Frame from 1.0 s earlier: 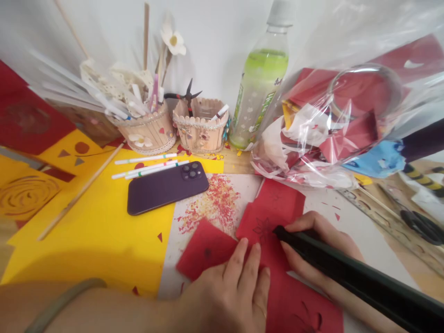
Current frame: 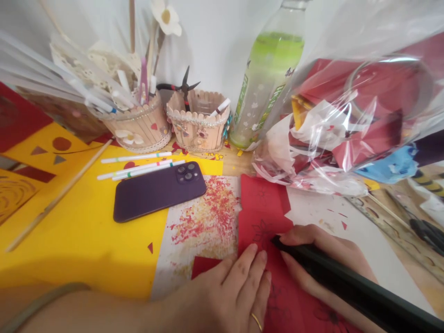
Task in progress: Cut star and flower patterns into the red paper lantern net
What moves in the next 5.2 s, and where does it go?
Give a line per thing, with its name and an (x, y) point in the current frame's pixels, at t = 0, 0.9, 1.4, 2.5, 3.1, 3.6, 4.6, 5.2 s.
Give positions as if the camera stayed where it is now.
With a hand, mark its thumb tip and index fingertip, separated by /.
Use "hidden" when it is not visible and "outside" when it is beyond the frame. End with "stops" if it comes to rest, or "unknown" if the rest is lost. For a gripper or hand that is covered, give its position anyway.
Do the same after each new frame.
red paper lantern net: (277, 277) (276, 276) (275, 278) (275, 279) (246, 278) (234, 284) (232, 282) (232, 279)
dark green utility knife: (354, 290) (341, 287) (335, 287) (335, 290) (375, 302) (338, 278) (321, 287) (310, 287)
left hand: (262, 295)/(268, 275) (260, 298)/(269, 275) (258, 294)/(269, 274) (257, 295)/(269, 275) (234, 258)/(244, 241) (226, 263)/(241, 251) (227, 263)/(240, 249) (226, 263)/(241, 247)
right hand: (286, 253)/(285, 249) (285, 250)/(284, 248) (283, 251)/(284, 251) (289, 254)/(287, 257) (287, 305)/(291, 292) (264, 242)/(262, 244) (263, 245)/(263, 251) (262, 248)/(261, 257)

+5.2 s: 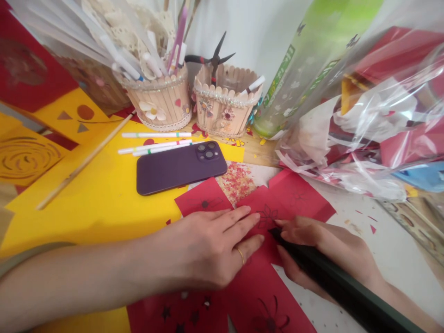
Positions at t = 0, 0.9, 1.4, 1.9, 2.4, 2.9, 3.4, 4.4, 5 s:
red paper lantern net: (251, 266) (251, 267) (252, 268) (263, 268) (283, 266) (279, 260) (279, 259) (283, 266) (284, 264)
dark green utility knife: (343, 287) (341, 292) (346, 292) (416, 255) (389, 299) (358, 291) (352, 290) (387, 274) (381, 283)
left hand: (246, 249)/(260, 236) (244, 246)/(260, 236) (245, 246)/(260, 236) (248, 256)/(264, 237) (270, 272)/(274, 243) (268, 270)/(275, 241) (269, 267)/(274, 239) (264, 281)/(278, 253) (263, 279)/(277, 252)
right hand: (284, 240)/(286, 248) (286, 245)/(290, 258) (286, 246)/(291, 261) (318, 217)/(326, 213) (296, 237)/(297, 236) (292, 240)/(297, 243) (292, 244)/(300, 248) (307, 239)/(307, 237) (300, 242)/(302, 249)

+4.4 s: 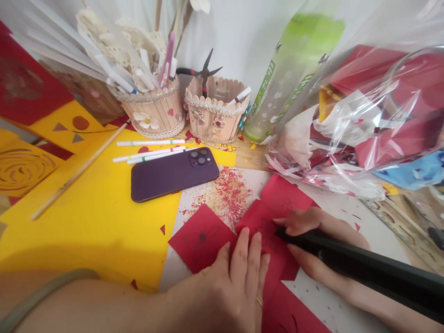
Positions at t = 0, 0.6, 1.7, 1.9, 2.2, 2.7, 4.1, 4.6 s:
red paper lantern net: (273, 265) (273, 263) (274, 263) (273, 264) (273, 264) (273, 264) (247, 224) (246, 224)
dark green utility knife: (361, 266) (356, 275) (355, 281) (355, 281) (356, 287) (357, 292) (378, 297) (347, 294)
left hand: (255, 280)/(268, 252) (253, 278)/(267, 251) (253, 278)/(268, 252) (253, 278)/(267, 251) (251, 280)/(267, 253) (251, 278)/(268, 251) (246, 274)/(260, 252) (247, 281)/(260, 253)
right hand: (294, 237)/(292, 236) (288, 241)/(288, 247) (288, 242)/(293, 251) (288, 243)/(290, 251) (287, 248)/(289, 254) (291, 251)/(292, 262) (285, 247)/(290, 247) (277, 246)/(281, 246)

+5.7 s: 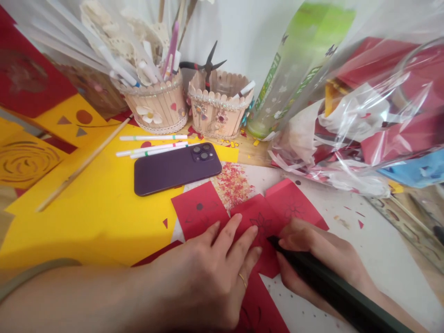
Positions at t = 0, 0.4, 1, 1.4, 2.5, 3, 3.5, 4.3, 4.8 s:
red paper lantern net: (246, 220) (246, 220) (243, 226) (202, 228) (205, 242) (204, 243) (204, 243) (205, 242) (207, 250)
dark green utility knife: (336, 291) (335, 290) (395, 266) (401, 329) (333, 294) (323, 297) (319, 295) (321, 297) (355, 277)
left hand: (246, 274)/(261, 248) (246, 274)/(261, 248) (261, 291)/(265, 251) (234, 285)/(241, 257) (236, 295)/(245, 262) (235, 297)/(242, 260) (238, 289)/(242, 259) (239, 289)/(242, 260) (239, 294)/(246, 260)
right hand: (283, 248)/(287, 256) (285, 249)/(290, 257) (302, 226)/(308, 224) (301, 283)/(303, 282) (264, 249)/(264, 263) (265, 254)/(262, 273) (264, 256)/(263, 278) (270, 259)/(271, 285) (277, 239)/(283, 236)

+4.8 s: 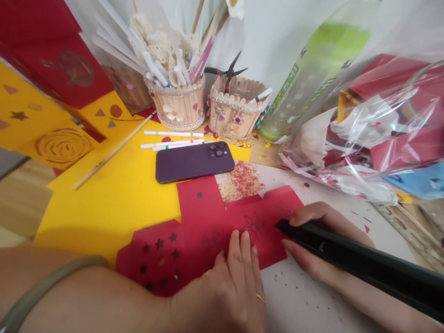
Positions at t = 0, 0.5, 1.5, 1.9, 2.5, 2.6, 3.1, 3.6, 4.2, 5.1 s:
red paper lantern net: (219, 239) (222, 237) (222, 236) (222, 234) (226, 245) stops
dark green utility knife: (361, 266) (336, 276) (323, 280) (323, 280) (354, 264) (348, 270) (343, 278) (336, 278) (335, 281) (340, 289)
left hand: (249, 279)/(256, 250) (255, 277)/(256, 249) (254, 281)/(253, 251) (251, 278)/(255, 250) (257, 286)/(261, 261) (258, 287)/(261, 264) (257, 287)/(256, 267) (258, 288)/(257, 268) (257, 290)/(257, 269) (257, 286)/(258, 267)
right hand: (287, 232)/(293, 229) (278, 241)/(280, 241) (278, 244)/(280, 253) (278, 246)/(283, 257) (296, 239)/(303, 240) (290, 245)/(296, 251) (280, 245)/(288, 257) (280, 245)/(286, 259) (279, 249)/(283, 262) (283, 258)/(288, 272)

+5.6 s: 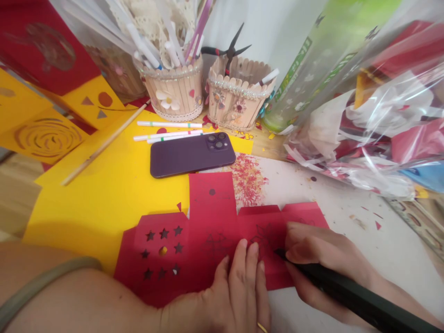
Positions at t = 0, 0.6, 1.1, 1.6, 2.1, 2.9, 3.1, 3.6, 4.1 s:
red paper lantern net: (224, 242) (227, 243) (225, 242) (225, 243) (225, 244) (225, 243) (225, 243) (229, 245) (278, 298)
dark green utility knife: (354, 296) (427, 230) (411, 304) (351, 295) (347, 302) (345, 301) (345, 301) outside outside
left hand: (260, 285)/(260, 266) (251, 291)/(265, 264) (253, 294)/(268, 266) (256, 293)/(264, 264) (259, 294)/(264, 263) (258, 297)/(262, 263) (257, 299)/(262, 264) (253, 312)/(270, 277) outside
right hand: (290, 256)/(300, 277) (322, 218)/(326, 216) (302, 249)/(306, 249) (290, 249)/(291, 256) (285, 252)/(287, 262) (289, 258)/(296, 274) (289, 260)/(294, 275) (331, 215)/(339, 209) (349, 231)/(347, 214)

